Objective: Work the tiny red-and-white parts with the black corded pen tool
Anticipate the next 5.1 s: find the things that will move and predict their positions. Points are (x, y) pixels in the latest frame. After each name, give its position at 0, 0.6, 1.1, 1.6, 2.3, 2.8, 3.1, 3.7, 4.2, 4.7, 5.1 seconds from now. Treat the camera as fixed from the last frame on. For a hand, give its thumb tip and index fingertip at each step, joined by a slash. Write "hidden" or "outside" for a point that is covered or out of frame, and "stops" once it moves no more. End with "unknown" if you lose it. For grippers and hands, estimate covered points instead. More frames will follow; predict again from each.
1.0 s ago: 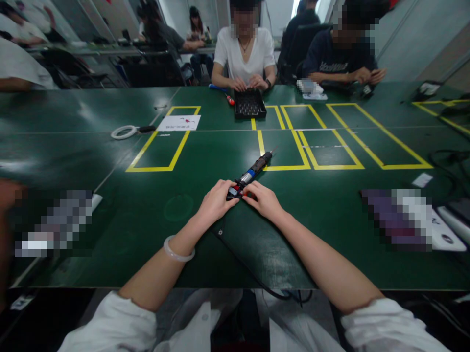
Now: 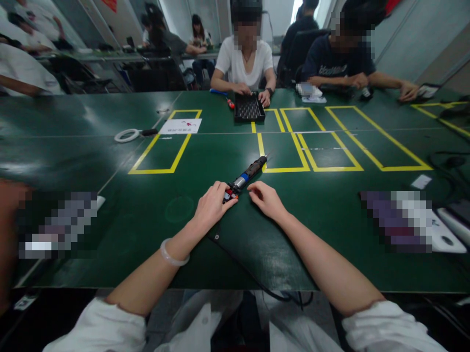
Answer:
black corded pen tool with blue band: (243, 179) (155, 200) (112, 202) (117, 201) stops
tiny red-and-white part: (235, 197) (151, 223) (111, 224) (121, 207) (242, 187) (244, 194) (244, 194) (244, 194) (246, 196) (244, 192) (244, 193)
left hand: (235, 201)/(229, 194) (150, 225)/(139, 221) (113, 225)/(97, 223) (128, 211)/(124, 209) (242, 190)/(241, 184) (245, 197)/(242, 194) (241, 192)/(243, 193) (244, 196)/(243, 194) stops

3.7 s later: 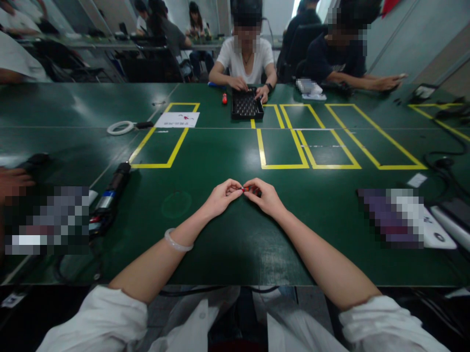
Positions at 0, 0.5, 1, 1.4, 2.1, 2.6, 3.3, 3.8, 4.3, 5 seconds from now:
black corded pen tool with blue band: (109, 196) (109, 196) (109, 196) (109, 196) (109, 196) (109, 196) (109, 196) (109, 196) (134, 191) (245, 174)
left hand: (243, 192)/(242, 190) (244, 195)/(245, 190) (242, 191)/(242, 188) (243, 192)/(242, 189) (241, 191)/(242, 187) (241, 192)/(243, 188) (185, 192)/(186, 181) (104, 224)/(92, 225) (138, 220)/(127, 214) (233, 198)/(232, 188)

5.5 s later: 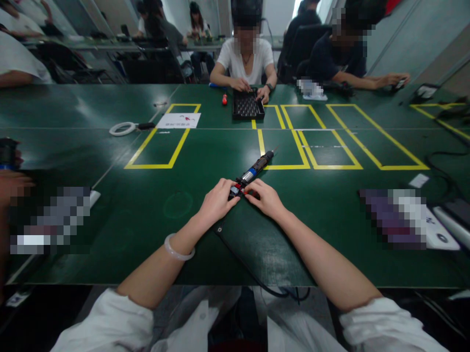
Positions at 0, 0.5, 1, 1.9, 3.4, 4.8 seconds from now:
black corded pen tool with blue band: (250, 174) (252, 174) (250, 173) (120, 193) stops
tiny red-and-white part: (242, 191) (243, 191) (238, 191) (119, 214) (241, 180) (244, 191)
left hand: (238, 198)/(237, 188) (244, 196)/(239, 185) (237, 195)/(235, 185) (120, 216)/(104, 213) (241, 182)/(240, 177) (246, 194)/(244, 190)

